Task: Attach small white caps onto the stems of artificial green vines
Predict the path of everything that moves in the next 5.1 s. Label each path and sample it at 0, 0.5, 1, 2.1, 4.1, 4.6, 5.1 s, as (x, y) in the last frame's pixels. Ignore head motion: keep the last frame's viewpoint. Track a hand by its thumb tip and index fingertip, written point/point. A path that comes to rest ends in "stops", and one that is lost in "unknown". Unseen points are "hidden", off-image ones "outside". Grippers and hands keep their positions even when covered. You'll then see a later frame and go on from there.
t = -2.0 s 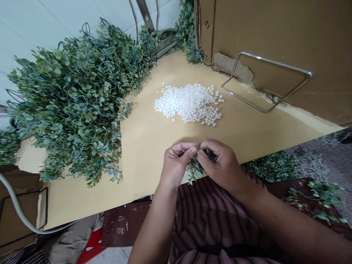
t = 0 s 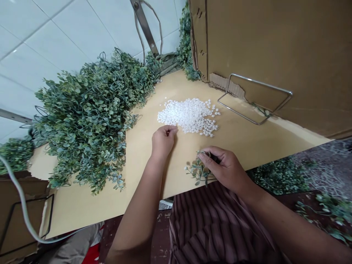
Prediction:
green artificial vine sprig: (200, 169) (193, 172) (192, 171) (191, 173) hidden hidden hidden
green artificial vine sprig: (117, 180) (117, 180) (117, 180) (117, 180) (111, 173) (94, 172) (112, 168)
left hand: (176, 131)/(178, 130) (189, 151)/(189, 147) (191, 154)/(188, 152) (193, 158)/(190, 155) (121, 176)/(114, 176) (91, 167)/(87, 168) (125, 173)/(122, 166)

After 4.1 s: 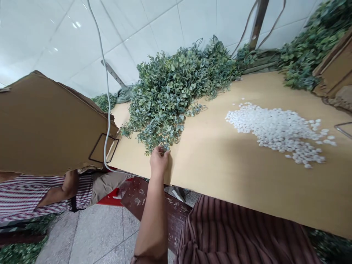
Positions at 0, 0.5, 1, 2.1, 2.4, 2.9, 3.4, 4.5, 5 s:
green artificial vine sprig: (164, 145) (158, 138) (186, 142) (246, 175) (249, 172) (267, 172) (284, 178) (312, 194) (311, 196)
left hand: (170, 152)/(164, 149) (158, 133)/(155, 133) (191, 152)/(186, 144) (222, 169)/(226, 164) (223, 167)/(226, 162) (231, 171)/(235, 166) (235, 173)/(249, 162) (234, 129)/(238, 131) (247, 134)/(243, 133)

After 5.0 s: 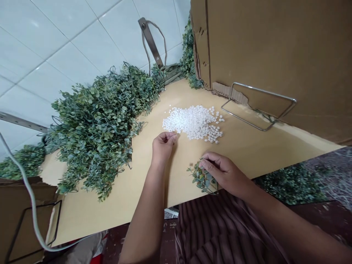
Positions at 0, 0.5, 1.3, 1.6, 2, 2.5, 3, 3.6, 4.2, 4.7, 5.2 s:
green artificial vine sprig: (202, 177) (201, 177) (198, 180) (199, 179) (200, 181) (201, 183) (201, 183) (202, 184) (200, 175) (205, 177) (200, 175)
small white cap: hidden hidden (193, 161) (191, 161) (193, 164) hidden hidden hidden (197, 158) (209, 153) (202, 162)
left hand: (178, 136)/(175, 136) (188, 149)/(186, 146) (197, 162)/(194, 158) (196, 163)/(192, 158) (198, 165)/(198, 161) (198, 165)/(196, 164) (198, 167)/(195, 164) (202, 168)/(198, 167) (190, 164)/(187, 154) (197, 168)/(192, 166) (199, 163)/(192, 160)
right hand: (200, 162)/(206, 171) (199, 158)/(202, 167) (196, 165)/(201, 173) (198, 164)/(200, 172) (197, 167)/(204, 175) (198, 169)/(203, 176) (198, 169)/(203, 176) (199, 168)/(203, 175) (198, 160)/(198, 166) (198, 164)/(204, 164) (199, 166)/(197, 169)

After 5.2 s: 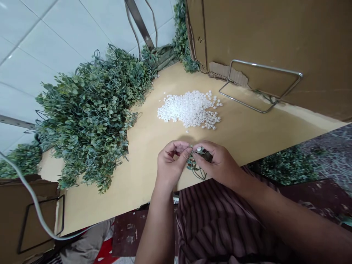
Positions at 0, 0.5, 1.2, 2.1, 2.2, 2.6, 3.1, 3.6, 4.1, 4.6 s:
green artificial vine sprig: (197, 163) (198, 159) (201, 164) (203, 165) (203, 165) (203, 165) (204, 167) (203, 166) (205, 159) (214, 186)
small white cap: (199, 149) (204, 149) (205, 150) (208, 151) (208, 151) (207, 151) (207, 153) (208, 151) (212, 146) hidden
small white cap: hidden hidden (190, 147) (196, 150) (195, 150) hidden hidden hidden (200, 144) hidden
left hand: (195, 151)/(189, 148) (184, 134)/(191, 131) (196, 149)/(191, 145) (201, 151)/(195, 148) (200, 150)/(194, 148) (200, 151)/(194, 148) (202, 153)/(196, 151) (204, 155)/(198, 151) (198, 157)/(198, 148) (202, 158)/(193, 154)
right hand: (196, 154)/(194, 157) (198, 148)/(195, 152) (199, 152)/(202, 161) (202, 155)/(207, 162) (202, 155)/(207, 162) (202, 155)/(207, 162) (202, 156)/(205, 164) (202, 154)/(204, 162) (202, 149)/(203, 154) (251, 201)/(224, 200)

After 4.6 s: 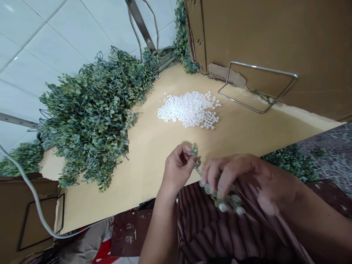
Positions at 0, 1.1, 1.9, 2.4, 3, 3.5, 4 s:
green artificial vine sprig: (212, 183) (201, 161) (203, 165) (203, 170) (203, 170) (203, 171) (205, 172)
left hand: (201, 157)/(192, 153) (182, 129)/(186, 126) (195, 147)/(191, 142) (192, 151)/(190, 145) (193, 151)/(190, 148) stops
right hand: (245, 194)/(220, 195) (197, 147)/(198, 156) (198, 152)/(199, 160) (196, 154)/(200, 163) (197, 154)/(202, 163) (197, 154)/(203, 163) (198, 154)/(206, 163)

